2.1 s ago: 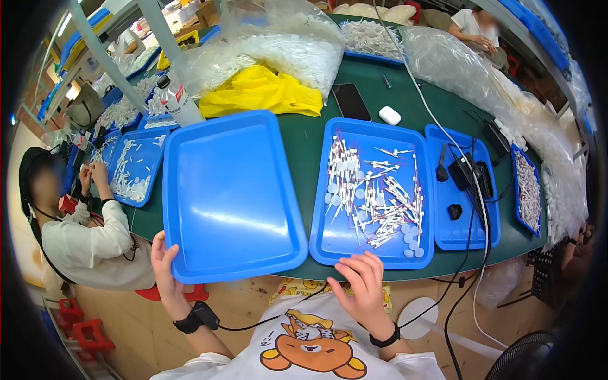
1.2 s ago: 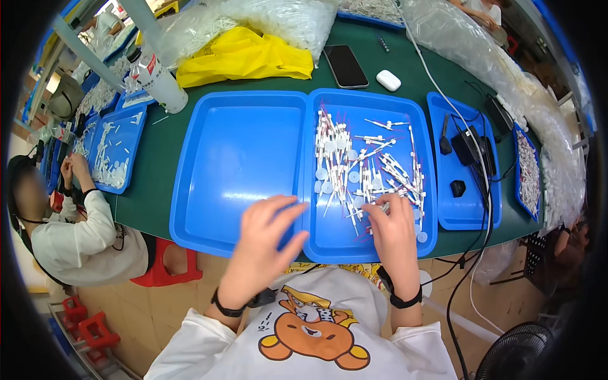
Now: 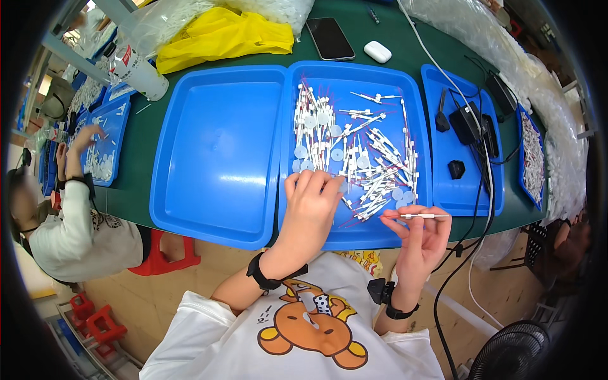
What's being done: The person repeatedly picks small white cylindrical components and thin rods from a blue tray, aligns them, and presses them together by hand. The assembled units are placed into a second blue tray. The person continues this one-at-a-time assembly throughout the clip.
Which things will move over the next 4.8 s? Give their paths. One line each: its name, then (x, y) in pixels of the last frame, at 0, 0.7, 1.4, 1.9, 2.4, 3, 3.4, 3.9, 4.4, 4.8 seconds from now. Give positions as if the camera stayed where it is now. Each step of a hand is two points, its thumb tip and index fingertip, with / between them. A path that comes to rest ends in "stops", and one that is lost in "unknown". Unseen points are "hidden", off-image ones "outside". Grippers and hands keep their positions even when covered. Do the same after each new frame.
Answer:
white rod with red wires: (420, 217) (410, 225) (398, 245) (374, 246) (363, 254) (317, 236) (248, 191) (239, 179) stops
small round white cap: (340, 185) (355, 220) (347, 231) (344, 238) (343, 249) (296, 236) (235, 205) (224, 182) stops
white rod with red wires: hidden hidden hidden hidden (334, 203) (334, 203) (337, 199) (370, 218) (370, 222) (370, 230)
small round white cap: hidden hidden hidden hidden hidden hidden (308, 167) (308, 167) (309, 171) (320, 213)
left hand: (336, 198)/(341, 180) (352, 230)/(357, 209) (349, 248)/(347, 219) (343, 257)/(349, 228) (339, 260)/(347, 243) (296, 246)/(296, 228) (242, 211)/(233, 195) (308, 192)/(304, 181) (300, 180)/(306, 164) (316, 224)/(319, 198)
right hand: (413, 217)/(422, 208) (397, 225)/(412, 212) (378, 241)/(397, 234) (363, 245)/(372, 238) (354, 258)/(358, 248) (337, 240)/(338, 233) (340, 210)/(346, 207) (370, 225)/(374, 217) (368, 225)/(371, 214) (373, 246)/(361, 217)

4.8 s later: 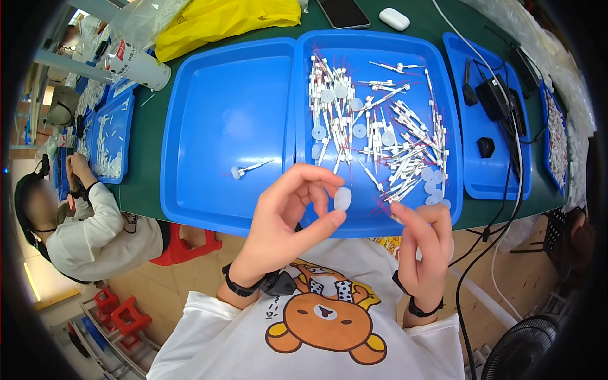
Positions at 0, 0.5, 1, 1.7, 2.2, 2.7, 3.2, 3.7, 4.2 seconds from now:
white rod with red wires: (399, 218) (407, 239) (388, 237) (383, 253) (370, 206) hidden hidden hidden hidden
small round white cap: (343, 199) (349, 210) (366, 230) (358, 252) (354, 201) (363, 197) (374, 193) (386, 188) (386, 188)
white rod with red wires: hidden hidden hidden hidden hidden (349, 176) (354, 188) (394, 208) (381, 240)
small round white cap: hidden (316, 149) (316, 149) (316, 149) (318, 155) (320, 161) (300, 179) (315, 190) (318, 193)
left hand: (339, 212)/(341, 182) (344, 227)/(356, 193) (357, 249)/(368, 217) (350, 260)/(357, 236) (314, 166)/(319, 141) (319, 174)/(325, 153) (305, 194)/(298, 165) (308, 206)/(314, 172) (312, 205)/(308, 188)
right hand: (401, 233)/(389, 203) (390, 248)/(370, 221) (378, 244)/(380, 219) (362, 253)/(357, 253) (361, 215)/(366, 193) (338, 196)/(346, 180) (349, 188)/(353, 182) (380, 212)/(387, 178) (374, 238)/(367, 208)

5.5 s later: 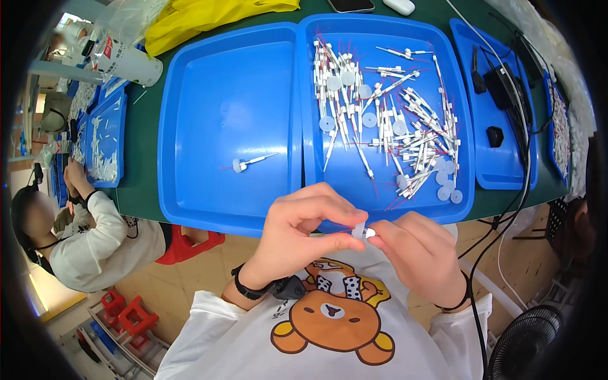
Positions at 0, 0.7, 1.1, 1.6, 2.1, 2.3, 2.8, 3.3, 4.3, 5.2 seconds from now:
blue plastic tray: (233, 127) (233, 127) (239, 131) (235, 130) (234, 134) (233, 134) (234, 133) (234, 134) (163, 148) (356, 44)
blue plastic tray of parts: (386, 120) (386, 120) (386, 120) (389, 118) (391, 111) (394, 96) (407, 79) (406, 90) (372, 136) (372, 150)
white rod with red wires: hidden (423, 185) (319, 208) (250, 176) stops
small round white cap: (402, 181) (408, 181) (302, 206) (231, 177) stops
white rod with red wires: (373, 233) (250, 174) outside stops
small round white cap: (359, 230) (230, 181) outside stops
left hand: (357, 247)/(361, 222) (245, 204)/(228, 180) (183, 203)/(163, 199) (179, 211)/(169, 211) (182, 212)/(172, 209) (182, 211)/(172, 209) (183, 211)/(171, 209) (182, 212)/(171, 210) (141, 250)/(135, 245) (267, 94)/(255, 104)
right hand: (372, 244)/(376, 225) (409, 188)/(413, 171) (314, 222)/(310, 200) (413, 213)/(393, 212) (402, 219)/(402, 203) (402, 217)/(405, 198) (410, 217)/(413, 194) (410, 217)/(412, 196) (399, 232)/(389, 222) (448, 99)/(445, 84)

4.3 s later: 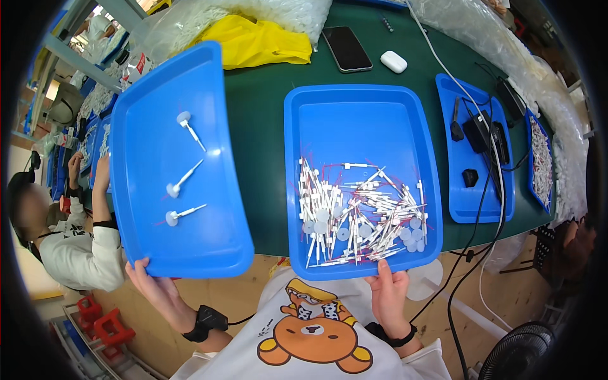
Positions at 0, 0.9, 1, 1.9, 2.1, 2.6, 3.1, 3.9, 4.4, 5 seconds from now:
blue plastic tray: (179, 169) (354, 99) (354, 94) (348, 112) (349, 110) (342, 109) stops
blue plastic tray of parts: (361, 179) (358, 190) stops
white rod with red wires: hidden hidden hidden hidden hidden hidden (378, 237) (412, 247) (418, 263) (408, 264)
small round white cap: hidden hidden hidden hidden hidden hidden hidden (336, 217) (352, 253) (353, 254)
left hand: (141, 258)/(135, 253) (279, 139)/(267, 145) (289, 143)/(272, 149) (260, 94)/(251, 83) (257, 106)/(232, 95) (261, 150)/(244, 115) (333, 223)/(337, 209) (332, 228)/(333, 212) (350, 271)/(344, 242) (350, 271)/(347, 241)
right hand: (381, 261)/(373, 253) (427, 147)/(426, 134) (426, 143)/(426, 130) (338, 267)/(344, 241) (381, 262)/(388, 247) (402, 235)/(395, 215) (382, 251)/(372, 237) (394, 251)/(398, 237) (391, 265)/(395, 247) (374, 264)/(384, 246)

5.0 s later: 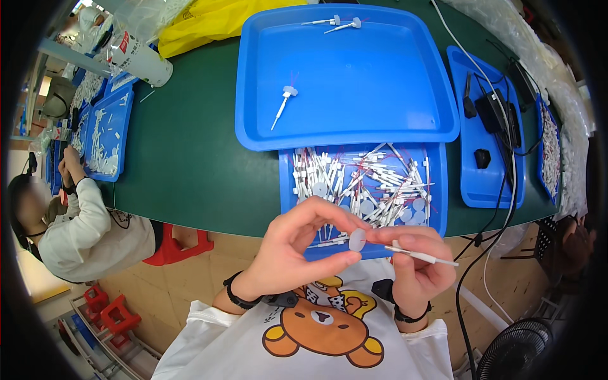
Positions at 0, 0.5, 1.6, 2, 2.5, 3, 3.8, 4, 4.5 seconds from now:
white rod with red wires: (421, 256) (396, 260) (418, 111) stops
small round white cap: (357, 240) (363, 250) (423, 94) stops
white rod with red wires: hidden hidden hidden (363, 182) (359, 203) (357, 218) (370, 229) (366, 237) (359, 245)
small round white cap: hidden hidden (319, 191) (324, 198) (308, 211) (310, 209) (324, 224) (332, 227) (344, 242)
left hand: (354, 261)/(351, 227) (357, 265)/(365, 236) (316, 209)/(315, 188) (320, 208)/(325, 190) (303, 226)/(317, 197) (304, 225)/(319, 193) (319, 239)/(333, 208) (326, 241)/(338, 214) (339, 253)/(345, 237)
right hand: (381, 253)/(394, 234) (368, 261)/(378, 244) (416, 170)/(427, 140) (369, 212)/(362, 188) (364, 219)/(358, 201) (366, 247)/(351, 220) (376, 256)/(366, 231) (377, 257)/(366, 238) (363, 256)/(364, 240)

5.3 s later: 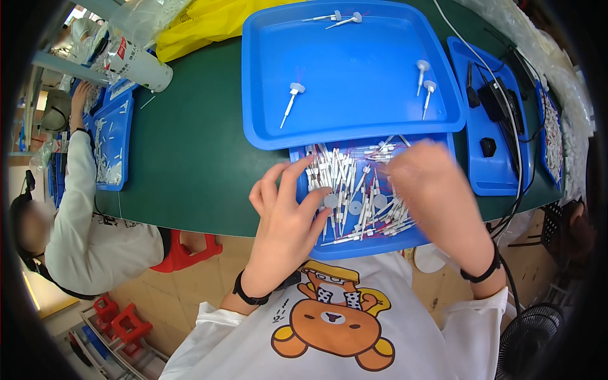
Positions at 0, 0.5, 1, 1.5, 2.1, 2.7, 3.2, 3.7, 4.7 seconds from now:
white rod with red wires: hidden hidden (354, 216) (449, 261) (415, 264) (431, 235) (420, 243) (414, 241) (403, 106)
small round white cap: (332, 200) (338, 207) (328, 208) (357, 226) (364, 222) (378, 217) (390, 226) (389, 243) (395, 89)
left hand: (321, 211)/(324, 195) (337, 219)/(334, 200) (324, 218)/(328, 192) (342, 239)/(360, 208) (356, 236)/(367, 204) (371, 229)/(382, 201) (380, 242)/(391, 215) (378, 257)/(384, 234) (310, 195)/(300, 176)
right hand: (404, 185)/(401, 169) (383, 228)/(379, 218) (383, 228)/(374, 220) (403, 251)/(409, 241) (388, 249)/(385, 242) (411, 233)/(408, 225) (398, 237)/(404, 229) (398, 242)/(403, 238) (402, 153)/(404, 130)

